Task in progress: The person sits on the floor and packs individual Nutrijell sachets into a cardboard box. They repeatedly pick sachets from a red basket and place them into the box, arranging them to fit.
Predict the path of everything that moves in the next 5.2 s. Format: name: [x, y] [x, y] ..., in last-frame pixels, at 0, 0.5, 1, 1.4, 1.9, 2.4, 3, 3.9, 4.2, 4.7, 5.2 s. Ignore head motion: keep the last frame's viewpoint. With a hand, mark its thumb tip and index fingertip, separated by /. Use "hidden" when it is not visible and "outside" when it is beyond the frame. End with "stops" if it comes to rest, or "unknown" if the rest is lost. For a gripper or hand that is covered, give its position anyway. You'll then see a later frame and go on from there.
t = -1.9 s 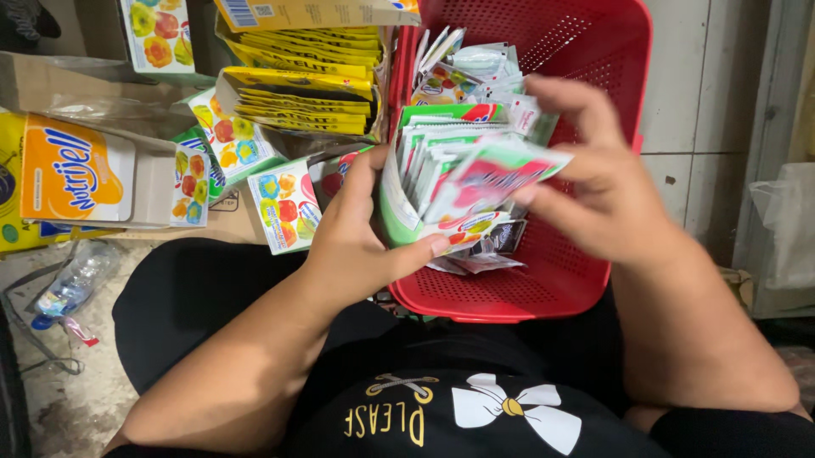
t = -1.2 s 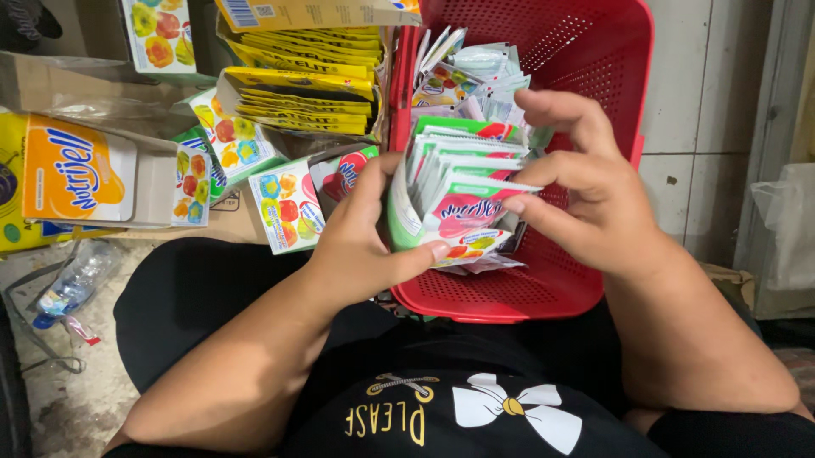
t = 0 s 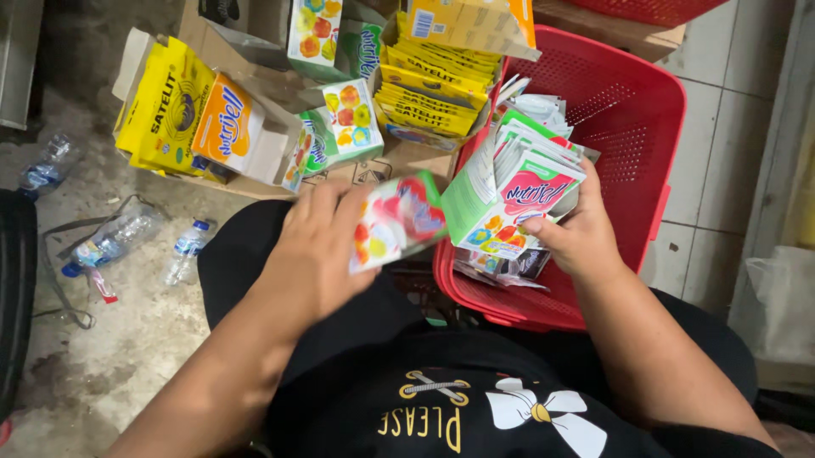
green Nutrijell display box: [512, 191] [411, 175] [411, 165] stops
green Nutrijell display box: [397, 221] [317, 290] [337, 273] [628, 183] [573, 160] [524, 158] [469, 122] [437, 112] [443, 115] [474, 117] [573, 203]
pink Nutrijell sachet: [535, 193] [408, 195] stops
pink Nutrijell sachet: hidden hidden hidden hidden hidden hidden hidden hidden hidden [560, 190] [729, 116]
left hand: [369, 273]/[368, 188] [341, 331]/[269, 268] [350, 318]/[285, 246] [567, 261]/[544, 138] [530, 230]/[507, 129] [491, 246]/[466, 153] [470, 223]/[467, 166] [459, 215]/[452, 167] [463, 214]/[452, 158] [474, 216]/[429, 128] [538, 270]/[509, 180]
right hand: [528, 224]/[558, 148] [427, 212]/[454, 159] [452, 228]/[487, 158] [571, 271]/[588, 163] [657, 157]/[611, 128] [502, 175]/[501, 150] [522, 256]/[502, 251] [521, 199]/[519, 184] [555, 207]/[537, 190] [579, 193]/[582, 169] [700, 171]/[686, 143]

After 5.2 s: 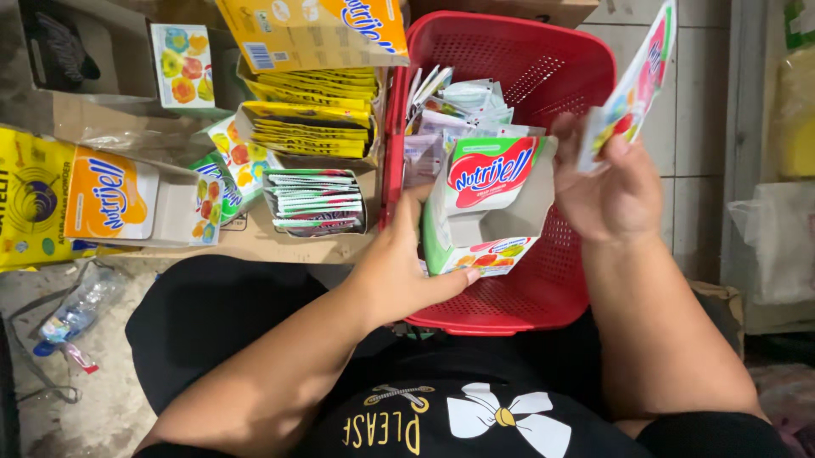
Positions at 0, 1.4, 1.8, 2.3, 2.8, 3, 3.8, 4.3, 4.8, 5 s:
green Nutrijell display box: [488, 206] [416, 159] [397, 146] [370, 135] [357, 125] [355, 122] [366, 139] [367, 143] [373, 157] [370, 156]
pink Nutrijell sachet: [630, 89] [417, 144] [394, 137] [371, 126] [357, 113] [356, 112] [359, 116] [357, 122] [364, 131] [362, 130]
left hand: [473, 276]/[434, 189] [422, 245]/[382, 157] [412, 238]/[363, 149] [403, 233]/[330, 140] [394, 222]/[328, 132] [394, 219]/[323, 127] [393, 215]/[327, 135] [391, 221]/[321, 136] [397, 223]/[319, 126] [394, 225]/[322, 134]
right hand: [614, 150]/[596, 123] [490, 212]/[487, 184] [496, 195]/[496, 175] [471, 165]/[481, 113] [442, 158]/[441, 137] [454, 166]/[451, 143] [518, 216]/[532, 180] [498, 251]/[489, 244] [491, 293]/[461, 275] [481, 308]/[457, 300]

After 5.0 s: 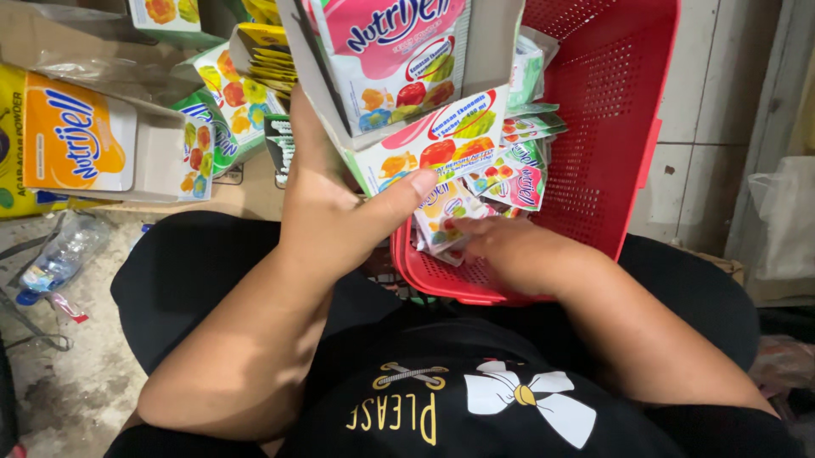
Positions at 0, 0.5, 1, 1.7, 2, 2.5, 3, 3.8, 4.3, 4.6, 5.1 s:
green Nutrijell display box: [402, 92] [407, 92] [411, 89] [433, 90] [498, 152] [486, 131] [478, 112] [515, 180] [489, 113] [489, 102] [493, 104]
pink Nutrijell sachet: [395, 57] [397, 60] [400, 56] [417, 52] [491, 134] [484, 113] [469, 94] [511, 152] hidden hidden hidden
pink Nutrijell sachet: hidden hidden hidden [550, 128] [658, 85] [544, 150] [611, 101] [546, 153] [498, 90] [498, 84] [501, 84]
left hand: [425, 177]/[344, 60] [426, 174]/[352, 55] [430, 174]/[355, 66] [439, 186]/[376, 77] [482, 233]/[438, 133] [478, 211]/[437, 133] [474, 193]/[431, 111] [498, 246]/[475, 155] [475, 197]/[444, 104] [474, 198]/[437, 92] [475, 201]/[442, 100]
right hand: [494, 274]/[468, 266] [482, 262]/[448, 239] [521, 204]/[517, 185] [567, 131]/[563, 113] [662, 162]/[684, 148] [527, 207]/[561, 163] [596, 141]/[626, 100] [558, 160]/[577, 124] [539, 158]/[545, 113] [500, 214]/[497, 173] [474, 190]/[476, 156]

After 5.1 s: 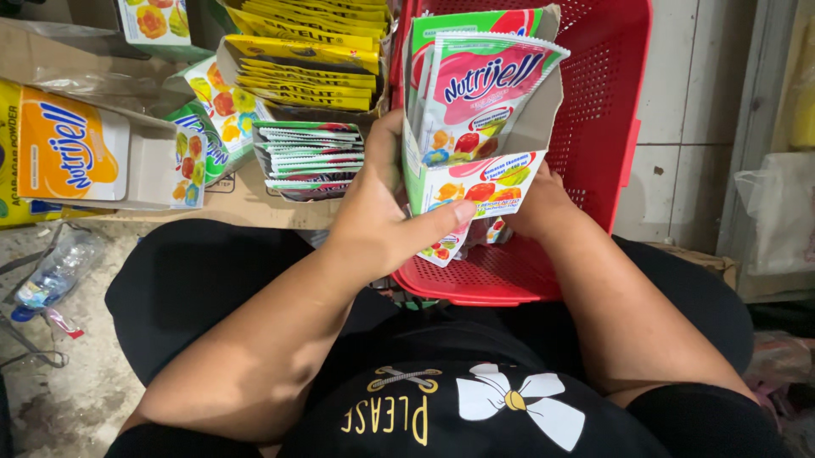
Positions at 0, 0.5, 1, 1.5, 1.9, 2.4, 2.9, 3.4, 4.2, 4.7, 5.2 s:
green Nutrijell display box: [480, 117] [481, 119] [475, 118] [476, 123] [471, 123] [482, 137] [483, 157] [487, 160] [460, 111] stops
pink Nutrijell sachet: hidden hidden hidden hidden hidden [571, 117] [525, 130] [509, 136] [456, 85] stops
left hand: [464, 211]/[431, 114] [464, 212]/[428, 116] [463, 212]/[419, 114] [463, 212]/[418, 112] [461, 210]/[417, 103] [468, 222]/[433, 129] [478, 220]/[441, 138] [476, 222]/[438, 138] [448, 195]/[415, 96] [446, 200]/[414, 91] [445, 201]/[411, 94]
right hand: [466, 198]/[468, 164] [472, 195]/[483, 159] [537, 158]/[519, 140] [475, 274]/[457, 256] [445, 203]/[431, 182] [580, 121]/[572, 115] [558, 143]/[564, 128] [569, 123]/[570, 108] [493, 201]/[487, 161] [494, 254]/[487, 220] [470, 263]/[456, 244]

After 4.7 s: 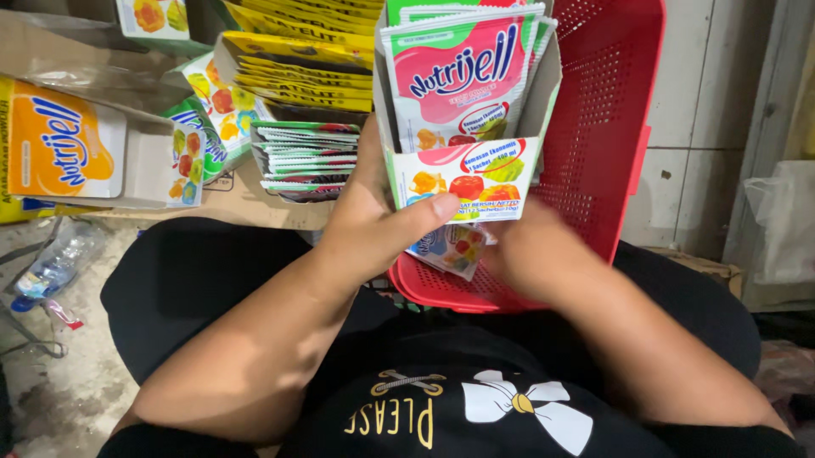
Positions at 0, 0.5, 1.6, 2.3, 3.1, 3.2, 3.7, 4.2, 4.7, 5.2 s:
green Nutrijell display box: [465, 114] [463, 118] [475, 120] [475, 122] [474, 127] [474, 126] [474, 126] [474, 124] [470, 124] [448, 116]
pink Nutrijell sachet: [461, 83] [457, 86] [466, 83] [464, 83] [462, 85] [463, 86] [463, 85] [461, 84] [458, 83] [439, 77]
left hand: [447, 204]/[417, 92] [446, 205]/[414, 95] [453, 205]/[420, 100] [454, 204]/[416, 102] [454, 206]/[418, 110] [454, 207]/[418, 111] [454, 204]/[413, 103] [451, 203]/[413, 103] [450, 202]/[413, 106] [434, 198]/[386, 95]
right hand: [493, 257]/[486, 223] [469, 266]/[454, 247] [475, 182]/[472, 155] [436, 192]/[428, 170] [498, 157]/[486, 143] [516, 152]/[504, 137] [528, 141]/[519, 125] [521, 150]/[517, 153] [553, 133]/[548, 100] [467, 168]/[466, 144]

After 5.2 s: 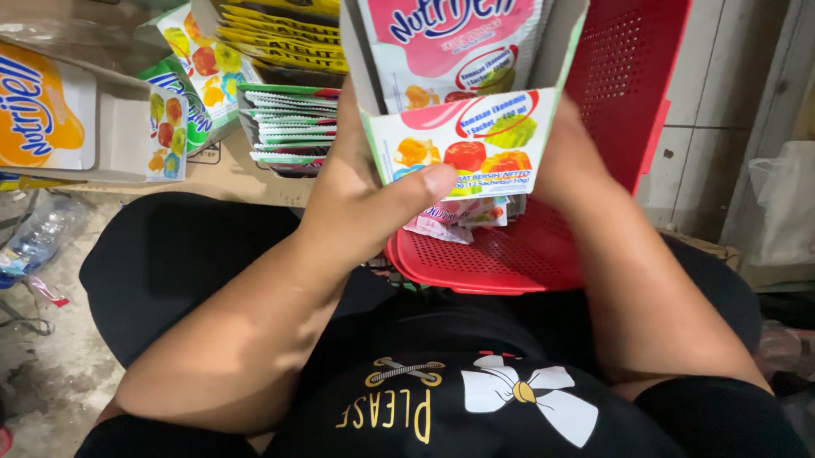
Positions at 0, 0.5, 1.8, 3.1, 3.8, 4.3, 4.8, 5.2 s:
green Nutrijell display box: [461, 84] [461, 83] [467, 86] [464, 88] [466, 90] [481, 93] stops
pink Nutrijell sachet: [452, 38] [452, 37] [456, 38] [457, 44] [460, 46] [471, 47] [464, 46] [464, 46]
right hand: [472, 146]/[471, 121] [459, 184]/[444, 165] [494, 199]/[492, 164] [501, 173]/[500, 149] [459, 228]/[439, 196] [469, 172]/[452, 142] [424, 189]/[406, 158] [425, 171]/[405, 139]

